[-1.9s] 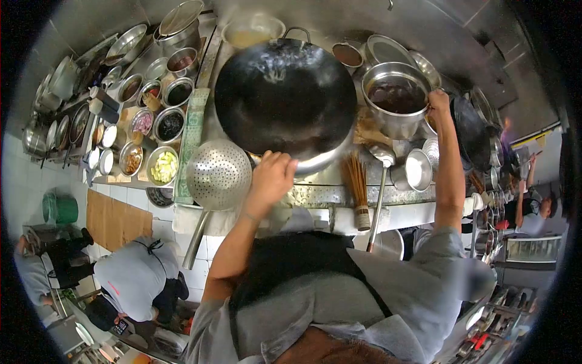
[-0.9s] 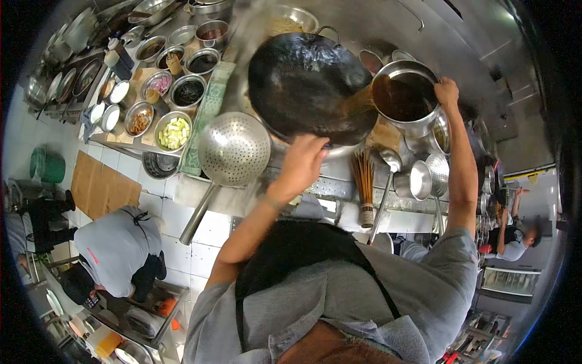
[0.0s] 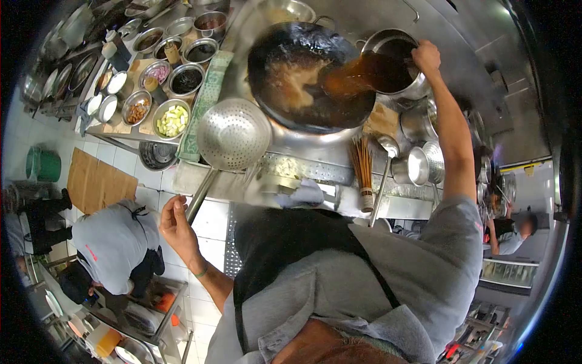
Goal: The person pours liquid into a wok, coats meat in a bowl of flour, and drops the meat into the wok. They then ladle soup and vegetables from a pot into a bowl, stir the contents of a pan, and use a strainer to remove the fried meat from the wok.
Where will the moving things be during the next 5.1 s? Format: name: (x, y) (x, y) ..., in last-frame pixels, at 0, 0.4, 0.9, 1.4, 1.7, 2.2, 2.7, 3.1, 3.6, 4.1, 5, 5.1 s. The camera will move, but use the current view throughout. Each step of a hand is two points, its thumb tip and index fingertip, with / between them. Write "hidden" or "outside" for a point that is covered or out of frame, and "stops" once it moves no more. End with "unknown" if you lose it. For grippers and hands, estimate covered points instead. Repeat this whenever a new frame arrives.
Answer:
steel oil pot: (394, 66) (388, 59) (397, 61) (405, 100) (402, 104) stops
steel bowl of flour: hidden hidden hidden hidden hidden hidden outside outside outside outside (355, 286) (346, 281)
left hand: (177, 201)/(180, 196) (177, 197)/(179, 192) (181, 187)/(183, 183) (204, 192)/(205, 186) (239, 196)/(237, 192) (279, 189)/(277, 188) (304, 207)/(304, 206) (345, 242)/(345, 238) (374, 314)/(372, 312) (364, 323)/(361, 322) (320, 274)/(317, 273) (313, 268)/(308, 268)
right hand: (416, 50)/(419, 47) (409, 45)/(412, 40) (427, 58)/(431, 57) (422, 114)/(424, 114) (415, 119)/(412, 123) (323, 234)/(321, 230) (288, 228)/(293, 225) (348, 317)/(347, 315) outside outside (365, 275)/(375, 266) (360, 266)/(367, 258)

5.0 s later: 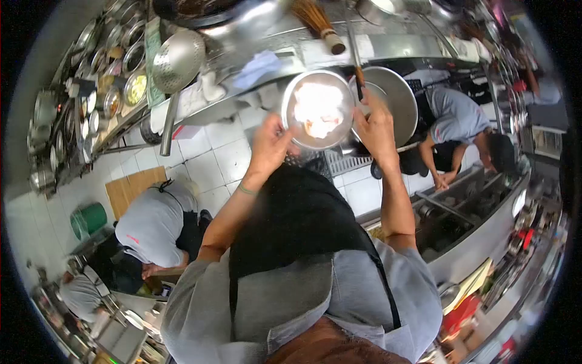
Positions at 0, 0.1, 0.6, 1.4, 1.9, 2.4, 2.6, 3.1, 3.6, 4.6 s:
steel bowl of flour: (318, 109) (296, 102) (178, 71) (139, 78) (146, 62) (179, 33) (188, 29) (157, 53) (132, 73) (129, 72)
flour-coated meat piece: hidden hidden (219, 52) (182, 50) (178, 32) (192, 14) (199, 13) (175, 36) outside outside
left hand: (294, 127)/(290, 128) (281, 123)/(277, 125) (199, 91)/(200, 93) (167, 93)/(169, 95) (173, 81)/(173, 86) (196, 67)/(195, 71) (200, 67)/(199, 70) (178, 82)/(178, 84) (158, 93)/(161, 97) (155, 88)/(156, 94)
right hand: (356, 109)/(364, 93) (334, 95)/(339, 81) (224, 52)/(229, 43) (181, 40)/(183, 46) (185, 33)/(181, 26) (196, 19)/(192, 17) (202, 21)/(200, 16) (179, 39)/(176, 32) outside (194, 51)/(180, 48)

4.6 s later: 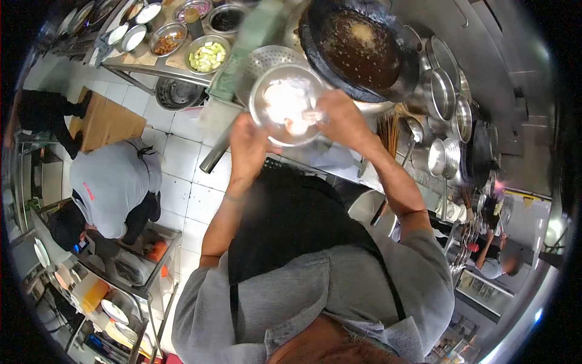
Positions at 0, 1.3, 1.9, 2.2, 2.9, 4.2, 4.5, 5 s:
steel bowl of flour: (288, 105) (299, 102) (303, 108) (303, 108) (314, 113) (281, 101) (292, 97) (287, 99)
flour-coated meat piece: (310, 117) (311, 104) (315, 102) (317, 93) (324, 89) (337, 28) (348, 28) (348, 28)
left hand: (270, 122)/(265, 127) (279, 121)/(277, 120) (280, 126)/(279, 122) (281, 126)/(280, 120) (289, 126)/(289, 121) (265, 123)/(260, 130) (274, 117)/(270, 123) (270, 119)/(267, 118)
right hand: (325, 121)/(318, 105) (302, 108)/(309, 100) (306, 88)/(307, 90) (311, 97)/(312, 87) (331, 82)/(334, 80) (339, 23)/(336, 15) (301, 90)/(300, 85) (315, 105)/(317, 98)

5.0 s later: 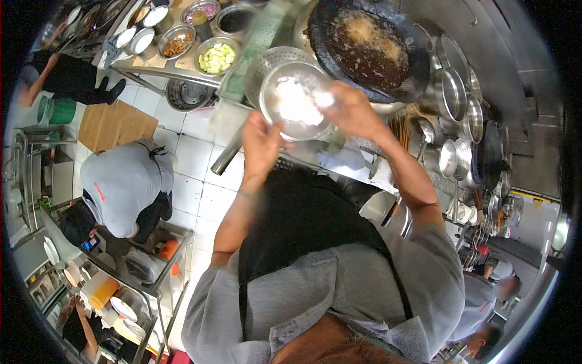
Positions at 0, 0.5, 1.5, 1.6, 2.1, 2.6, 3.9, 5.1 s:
steel bowl of flour: (297, 101) (310, 106) (292, 103) (287, 102) (271, 101) (277, 100) (322, 113) (288, 99)
flour-coated meat piece: (323, 99) (331, 88) (302, 80) (298, 78) (287, 80) (301, 89) hidden hidden
left hand: (281, 121)/(278, 120) (291, 125)/(289, 124) (270, 121)/(269, 120) (264, 121)/(263, 121) (249, 117)/(247, 119) (253, 117)/(251, 117) (303, 132)/(299, 132) (269, 113)/(267, 111)
right hand: (325, 107)/(327, 100) (331, 97)/(326, 82) (303, 81)/(300, 73) (299, 79)/(295, 72) (281, 96)/(282, 68) (289, 93)/(291, 81) (359, 92)/(355, 79) (293, 105)/(291, 97)

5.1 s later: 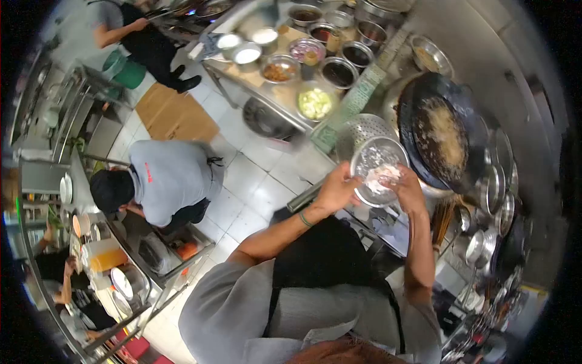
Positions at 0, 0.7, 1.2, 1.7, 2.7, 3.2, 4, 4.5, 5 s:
steel bowl of flour: (379, 171) (367, 156) (325, 112) (218, 156) (353, 124) (421, 243) outside outside outside
flour-coated meat piece: (384, 177) (436, 117) hidden hidden hidden hidden hidden hidden hidden
left hand: (361, 178)/(358, 175) (344, 166)/(342, 165) (301, 137)/(295, 132) (231, 195)/(221, 191) (318, 138)/(313, 142) (402, 214)/(400, 206) (366, 264)/(365, 261) (363, 271)/(358, 267) (307, 257)/(301, 256)
right hand: (382, 178)/(381, 170) (435, 116)/(438, 106) (502, 134)/(507, 128) (502, 163)/(504, 163) (513, 168)/(518, 164) (422, 265)/(420, 259) outside (363, 270)/(363, 269) (387, 239)/(386, 233)

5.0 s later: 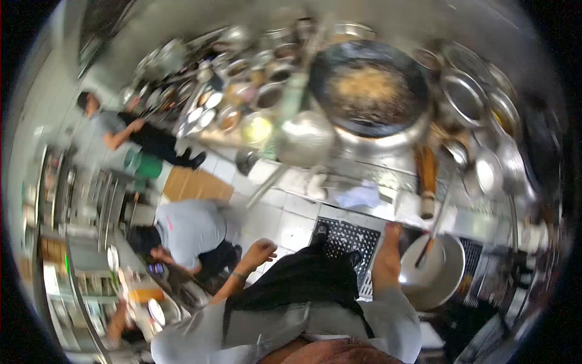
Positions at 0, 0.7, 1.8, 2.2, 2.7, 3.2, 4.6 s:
left hand: (276, 245)/(276, 248) (360, 161)/(362, 152) (368, 117)/(370, 106) (368, 117)/(370, 104) (370, 119)/(372, 104) (369, 118)/(371, 104) (271, 256)/(266, 258)
right hand: (402, 221)/(400, 215) (371, 236)/(381, 228) (399, 214)/(396, 213) (400, 214)/(396, 214) (399, 214)/(396, 216) (396, 216)/(395, 217) (377, 237)/(379, 233)

